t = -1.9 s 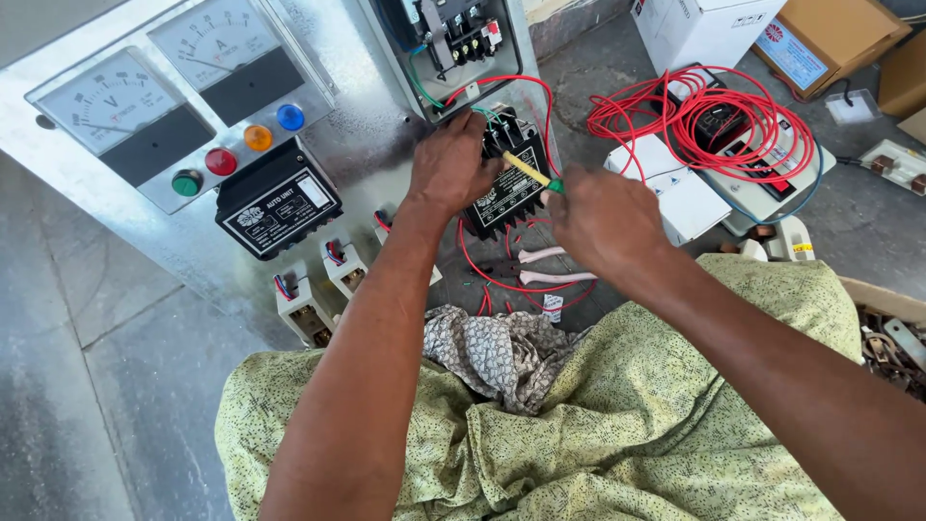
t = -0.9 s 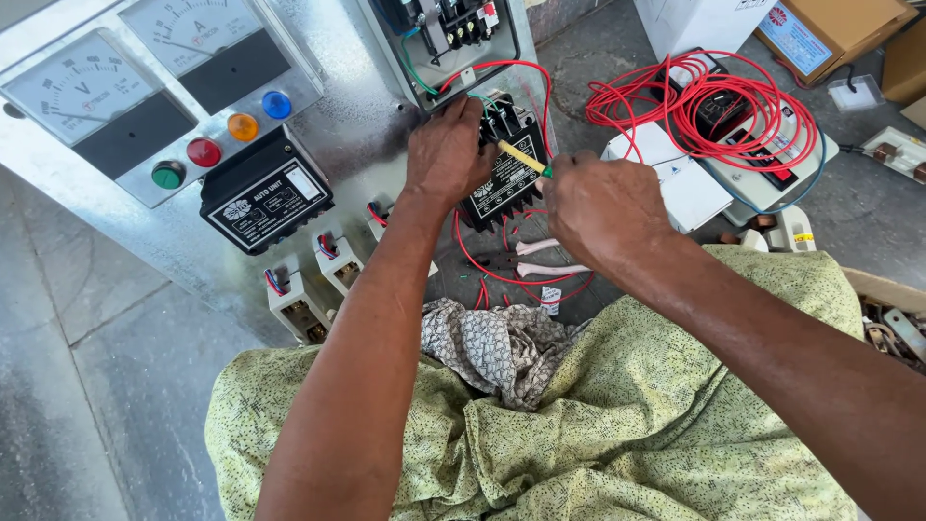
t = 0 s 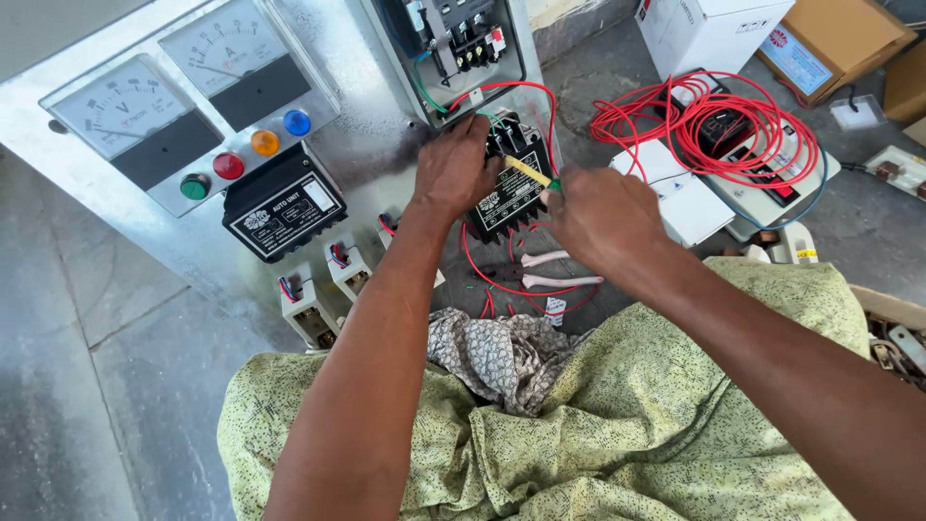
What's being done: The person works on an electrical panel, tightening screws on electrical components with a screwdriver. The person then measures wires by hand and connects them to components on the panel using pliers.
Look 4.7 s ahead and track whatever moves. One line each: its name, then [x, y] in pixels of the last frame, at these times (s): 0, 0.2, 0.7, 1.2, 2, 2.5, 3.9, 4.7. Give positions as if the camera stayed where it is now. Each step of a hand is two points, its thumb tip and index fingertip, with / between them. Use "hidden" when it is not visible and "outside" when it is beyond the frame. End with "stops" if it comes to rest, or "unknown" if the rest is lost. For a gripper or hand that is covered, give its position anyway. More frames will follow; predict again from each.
right hand: [547, 200]/[572, 200] [551, 199]/[576, 204] [551, 202]/[576, 209] [565, 192]/[575, 183] [559, 206]/[560, 189] [551, 207]/[560, 199] [546, 204]/[561, 196] [539, 196]/[551, 205]

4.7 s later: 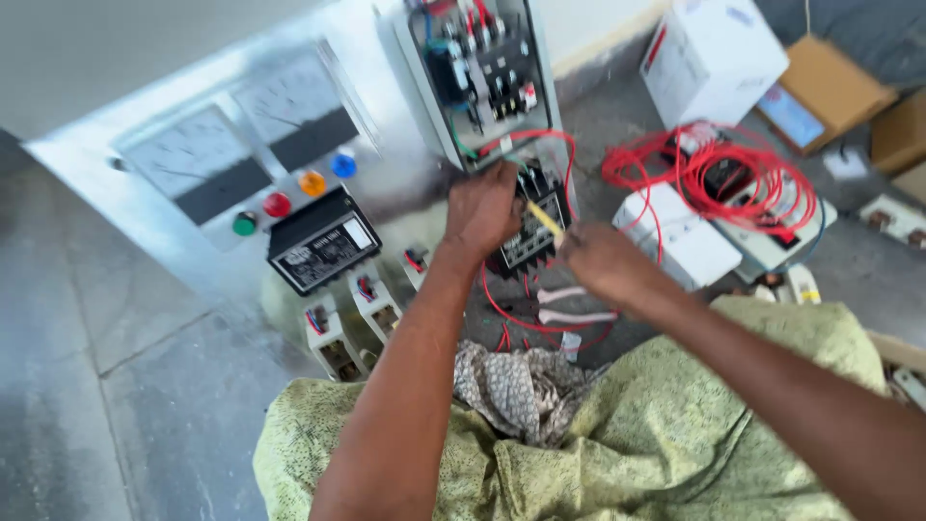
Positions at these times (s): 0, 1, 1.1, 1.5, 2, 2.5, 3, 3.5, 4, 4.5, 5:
screwdriver with green handle and yellow shaft: [557, 232] [561, 328] stops
red wire: [561, 136] [529, 149] [530, 141] [547, 101] [565, 95] [560, 114] [569, 127] [566, 149] [545, 136] [525, 111] [522, 107]
left hand: [520, 205]/[513, 171] [477, 198]/[476, 204] [475, 199]/[466, 196] [483, 183]/[477, 178] [494, 169]/[488, 165] [488, 165]/[476, 169] [514, 177]/[511, 148] [513, 168]/[509, 138] [523, 145]/[510, 141] [519, 164]/[512, 137] [516, 167]/[509, 138]
right hand: [561, 240]/[570, 248] [539, 156]/[554, 156] [541, 143]/[558, 149] [562, 92]/[575, 97] [592, 86]/[604, 95] [586, 109]/[588, 103] [591, 131]/[595, 126] [591, 152]/[592, 143] [560, 140]/[540, 145] [532, 121]/[526, 107] [532, 115]/[527, 109]

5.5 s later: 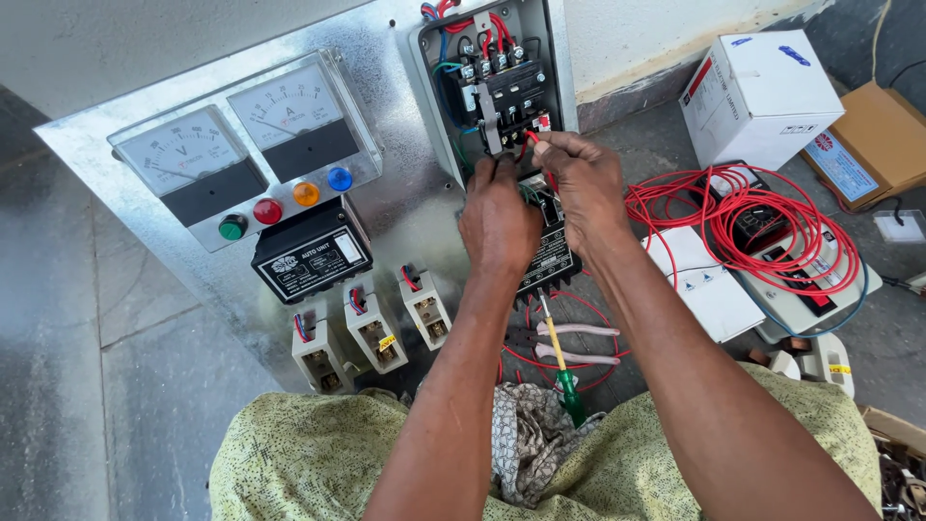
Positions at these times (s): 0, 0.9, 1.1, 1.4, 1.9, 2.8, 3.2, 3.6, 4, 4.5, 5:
pliers with pink handles: [550, 340] [550, 340] [550, 340] [550, 340] [550, 340] [638, 334] [563, 299] [547, 296] [546, 284] [546, 282] [562, 280]
red wire: [531, 137] [529, 136] [535, 144] [544, 175] [533, 239] [519, 220] [517, 226] [512, 236] [511, 238] [511, 234] [514, 228]
left hand: [518, 204]/[510, 155] [497, 196]/[502, 175] [517, 160]/[522, 134] [537, 178]/[540, 162] [508, 255]/[514, 233] [502, 231]/[497, 227] [499, 237]/[494, 236] [500, 241]/[496, 237] [498, 245]/[495, 239] [500, 240]/[494, 235] [449, 228]/[461, 201]
right hand: [537, 149]/[533, 140] [537, 146]/[532, 139] [540, 156]/[534, 147] [548, 183]/[543, 176] [584, 316]/[578, 295] [639, 374]/[645, 360] [559, 355]/[555, 311] [542, 350]/[542, 301] [549, 336]/[547, 292] [554, 333]/[543, 314] [557, 329]/[552, 301]

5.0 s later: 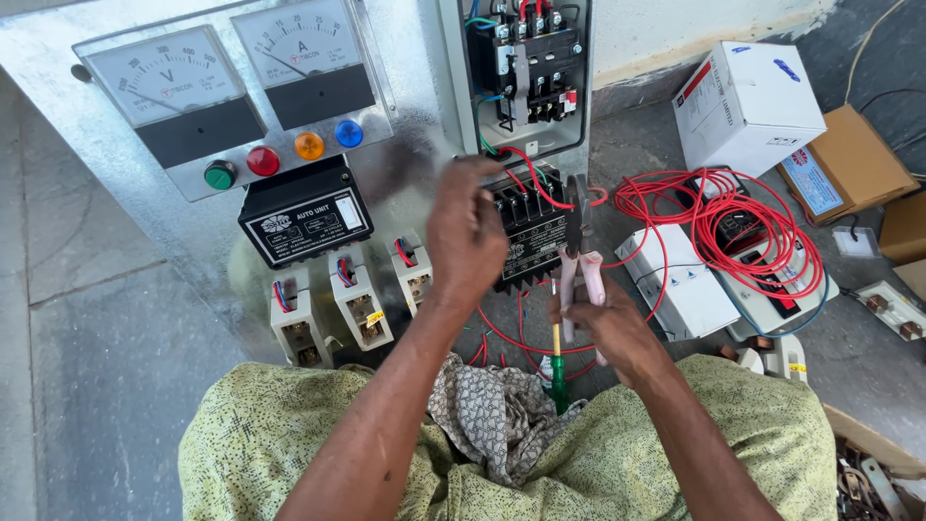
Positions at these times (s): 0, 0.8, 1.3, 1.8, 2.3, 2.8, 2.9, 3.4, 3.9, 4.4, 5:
pliers with pink handles: [579, 262] [576, 262] [572, 261] [578, 260] [589, 249] [583, 260] [580, 260] [572, 261] [578, 260] [572, 266] [602, 274]
left hand: [481, 195]/[499, 168] [551, 218]/[548, 216] [556, 214]/[549, 213] [555, 215]/[551, 214] [514, 186]/[534, 140] [538, 224]/[546, 211] [540, 222]/[547, 212] [525, 219]/[549, 210] [531, 221]/[551, 208] [530, 220]/[553, 205] [535, 201]/[546, 189]
right hand: [569, 310]/[563, 283] [558, 296]/[558, 285] [562, 308]/[546, 287] [564, 306]/[553, 279] [570, 291]/[563, 271] [567, 295]/[574, 270] [564, 296]/[569, 270] [559, 310]/[544, 293] [560, 299]/[555, 284] [540, 291]/[542, 302] [574, 302]/[572, 281]

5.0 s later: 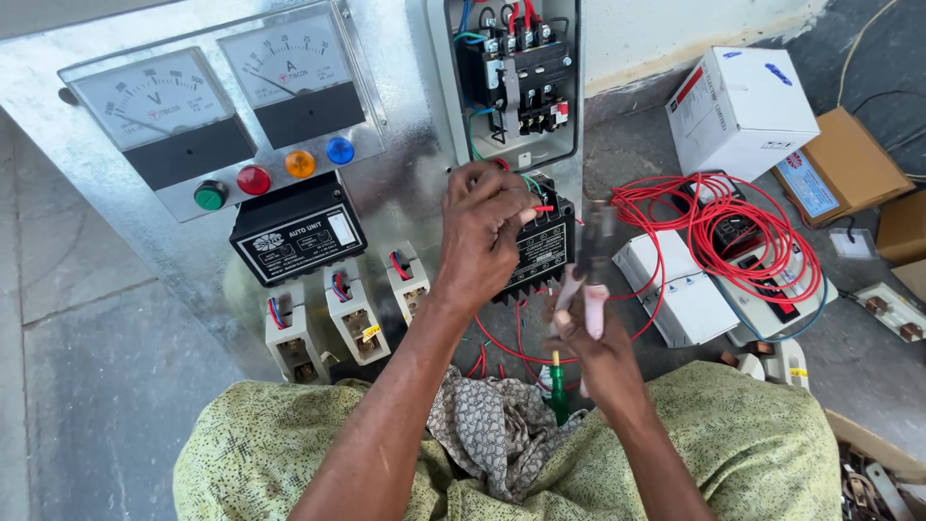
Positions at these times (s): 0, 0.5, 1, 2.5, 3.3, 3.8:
pliers with pink handles: [584, 289] [562, 264] [561, 267] [561, 278] [555, 264] [558, 267]
red wire: [543, 210] [536, 213] [539, 216] [539, 224] [523, 195] [509, 186]
left hand: [519, 216]/[529, 204] [528, 214]/[532, 208] [519, 222]/[531, 209] [526, 232]/[528, 217] [511, 183]/[505, 213] [497, 167]/[488, 206]
right hand: [563, 314]/[560, 293] [542, 289]/[570, 232] [540, 288]/[553, 266] [545, 318]/[546, 305] [524, 159]/[519, 187] [562, 162]/[557, 199]

